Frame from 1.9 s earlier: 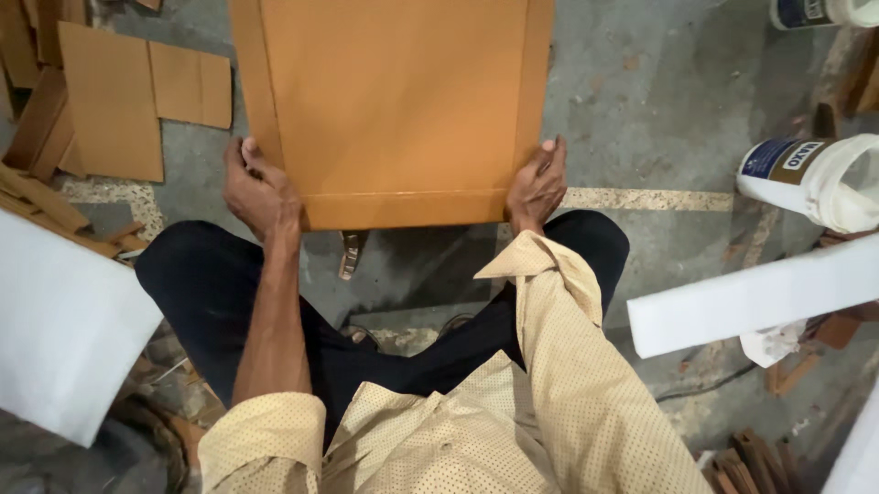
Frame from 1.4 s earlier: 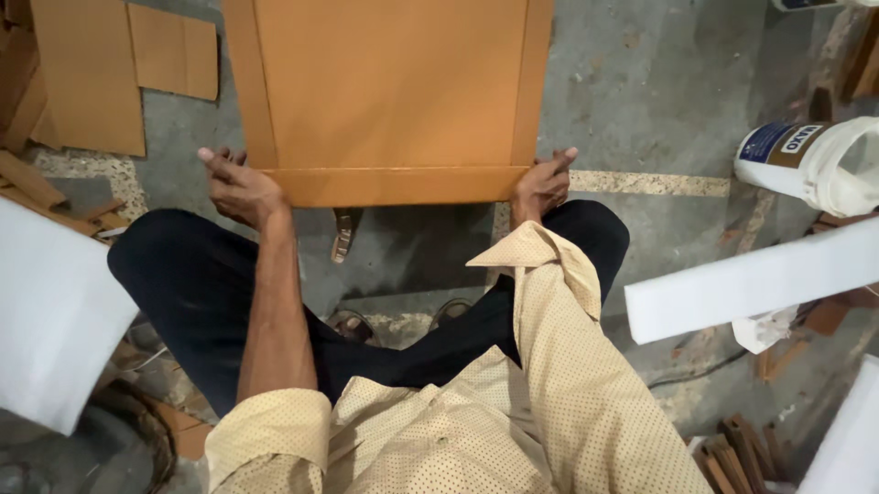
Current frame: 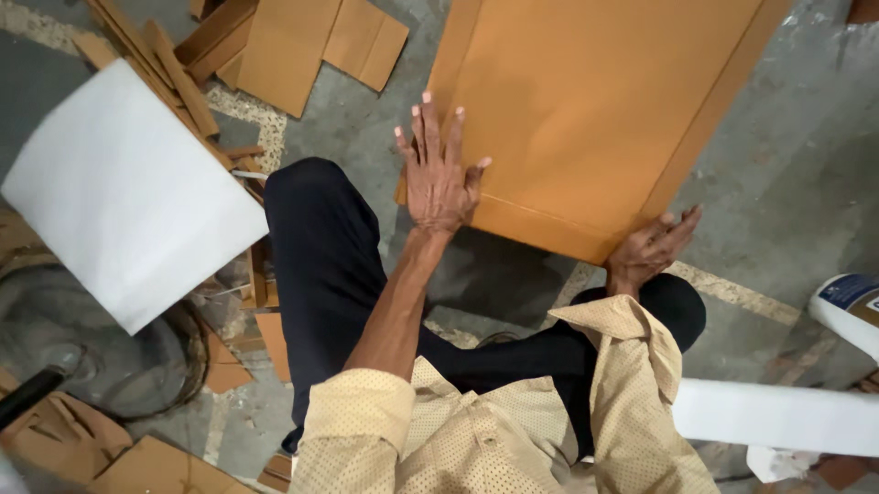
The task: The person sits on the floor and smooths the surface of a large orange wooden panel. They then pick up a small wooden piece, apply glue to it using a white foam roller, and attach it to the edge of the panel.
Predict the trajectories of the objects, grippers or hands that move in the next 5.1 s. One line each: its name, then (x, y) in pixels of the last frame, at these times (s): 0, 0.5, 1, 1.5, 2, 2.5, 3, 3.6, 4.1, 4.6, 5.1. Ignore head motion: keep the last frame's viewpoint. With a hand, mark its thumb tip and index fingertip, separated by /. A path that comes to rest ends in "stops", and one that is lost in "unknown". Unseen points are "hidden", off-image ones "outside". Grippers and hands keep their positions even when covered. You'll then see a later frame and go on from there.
large orange panel: (584, 96) (575, 106) (583, 101) (590, 113) (593, 112) (597, 114) (600, 104) (590, 105) (589, 115) (595, 115) (596, 123)
left hand: (489, 159)/(457, 114) (555, 173)/(522, 112) (548, 176)/(519, 121) (476, 119)/(433, 73) (464, 103)/(414, 70) (396, 103)/(372, 106) (389, 106)/(385, 113) (554, 171)/(524, 102) (547, 171)/(524, 113) (556, 166)/(527, 112) (545, 163)/(525, 110)
right hand: (670, 219)/(701, 209) (674, 213)/(700, 206) (673, 221)/(701, 215) (677, 221)/(700, 212) (683, 225)/(703, 218) (693, 225)/(713, 218) (692, 222)/(709, 214) (696, 216)/(714, 207) (672, 217)/(721, 204) (598, 204)/(642, 164) (607, 205)/(662, 167)

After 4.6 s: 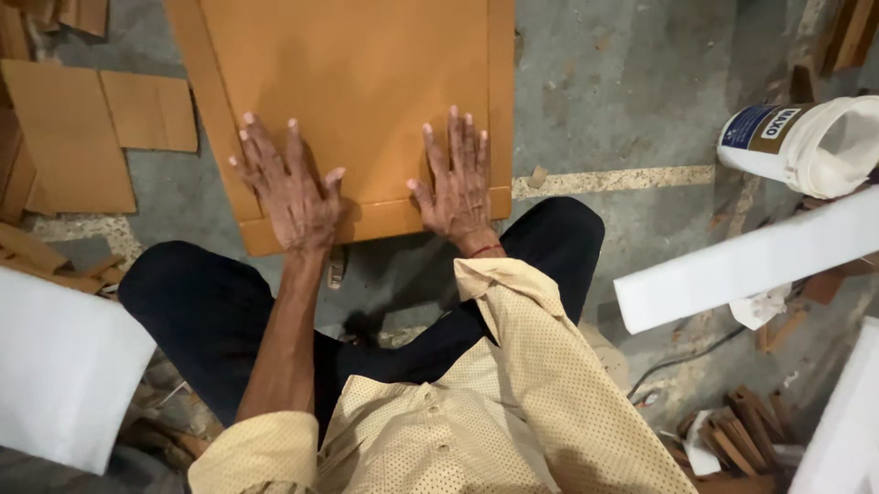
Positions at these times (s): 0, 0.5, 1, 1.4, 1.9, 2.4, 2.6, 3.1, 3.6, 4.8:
left hand: (341, 163)/(291, 118) (329, 165)/(282, 118) (251, 178)/(190, 134) (243, 169)/(188, 129) (197, 161)/(164, 147) (198, 171)/(183, 163) (190, 166)/(198, 164) (151, 144)/(216, 158) (161, 141)/(225, 162) (167, 134)/(227, 163)
right hand: (413, 177)/(432, 122) (418, 176)/(448, 118) (418, 162)/(456, 103) (426, 139)/(466, 81) (520, 132)/(563, 106) (519, 141)/(553, 114) (525, 117)/(562, 92) (549, 150)/(571, 142) (544, 122)/(581, 111) (512, 107)/(555, 73)

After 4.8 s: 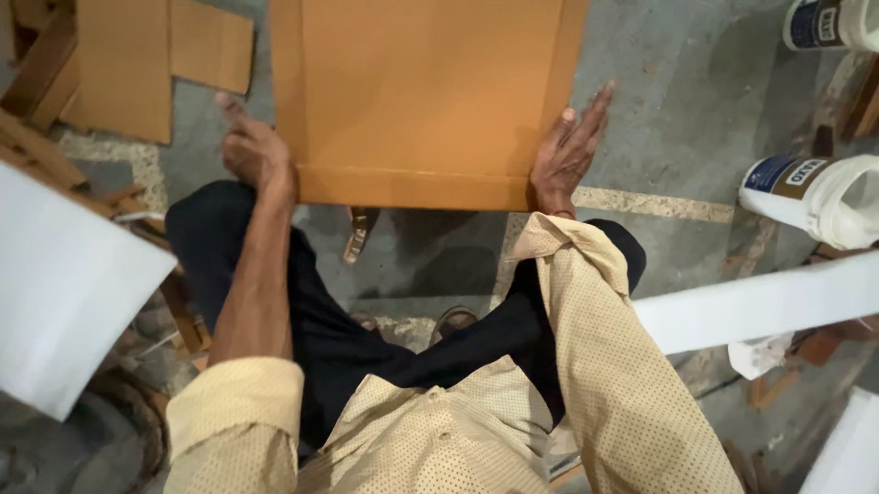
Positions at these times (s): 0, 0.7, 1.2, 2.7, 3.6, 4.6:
large orange panel: (420, 80) (397, 78) (371, 63) (384, 95) (393, 73) (375, 106)
left hand: (224, 100)/(270, 139) (204, 111)/(245, 133) (195, 105)/(247, 131) (362, 158)/(306, 103) (245, 124)/(202, 92) (217, 107)/(197, 82)
right hand: (569, 112)/(612, 85) (360, 142)/(377, 88) (226, 114)/(232, 56) (491, 146)/(532, 120) (493, 146)/(532, 124) (522, 134)/(556, 114)

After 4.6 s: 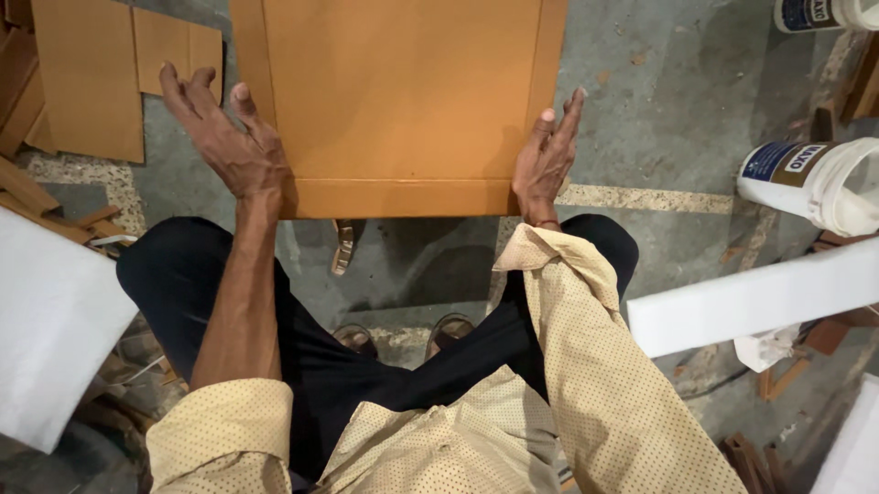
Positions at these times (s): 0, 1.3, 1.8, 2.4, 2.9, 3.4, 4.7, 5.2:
large orange panel: (398, 85) (393, 84) (398, 84) (394, 88) (385, 104) (389, 114) (381, 78) (394, 95)
left hand: (235, 88)/(209, 66) (222, 75)/(199, 65) (224, 68)/(201, 61) (227, 71)/(194, 61) (367, 201)/(345, 136) (359, 210)/(381, 170) (293, 153)/(264, 113) (265, 149)/(237, 107)
right hand: (550, 110)/(582, 88) (547, 104)/(574, 85) (554, 101)/(578, 87) (548, 99)/(574, 86) (481, 121)/(506, 70) (419, 227)/(388, 167) (465, 209)/(459, 148) (470, 221)/(479, 165)

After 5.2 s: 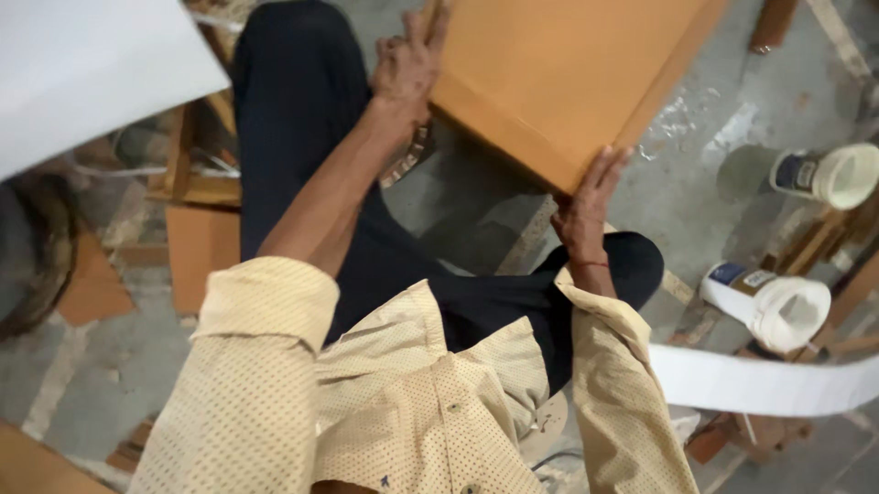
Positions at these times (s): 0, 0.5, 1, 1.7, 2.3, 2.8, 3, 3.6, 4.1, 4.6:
large orange panel: (570, 62) (573, 39) (563, 45) (581, 50) outside outside outside outside outside outside
left hand: (417, 52)/outside (410, 97)/(450, 6) (390, 91)/(440, 6) (384, 100)/(448, 25) (399, 77)/(439, 39) (411, 84)/(438, 41) (407, 89)/(437, 41) (402, 98)/(437, 44) (404, 100)/(436, 44) (406, 97)/(436, 52)
right hand: (555, 198)/(608, 147) (596, 212)/(629, 152) (591, 205)/(622, 151) (596, 214)/(611, 165) (589, 208)/(596, 155) (590, 207)/(600, 153) (586, 212)/(594, 157) (585, 217)/(589, 161) (579, 212)/(592, 156) (575, 202)/(595, 152)

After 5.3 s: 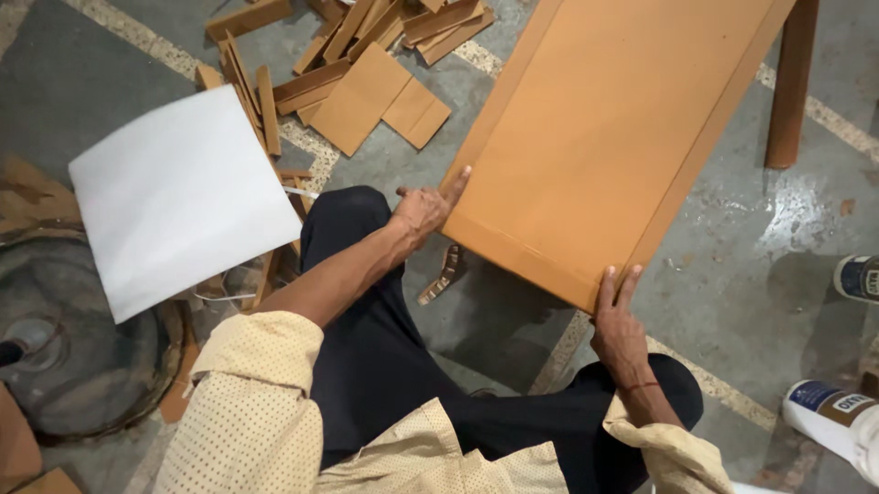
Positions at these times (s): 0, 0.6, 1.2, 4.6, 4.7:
large orange panel: (618, 117) (592, 168) (523, 250) stops
left hand: (430, 213)/(462, 169) (416, 223)/(462, 167) (409, 248)/(418, 210) (464, 263)/(515, 212) (470, 243)/(518, 208)
right hand: (602, 324)/(613, 270) (611, 328)/(616, 276) (583, 315)/(604, 262) (568, 310)/(581, 270) (574, 319)/(595, 281)

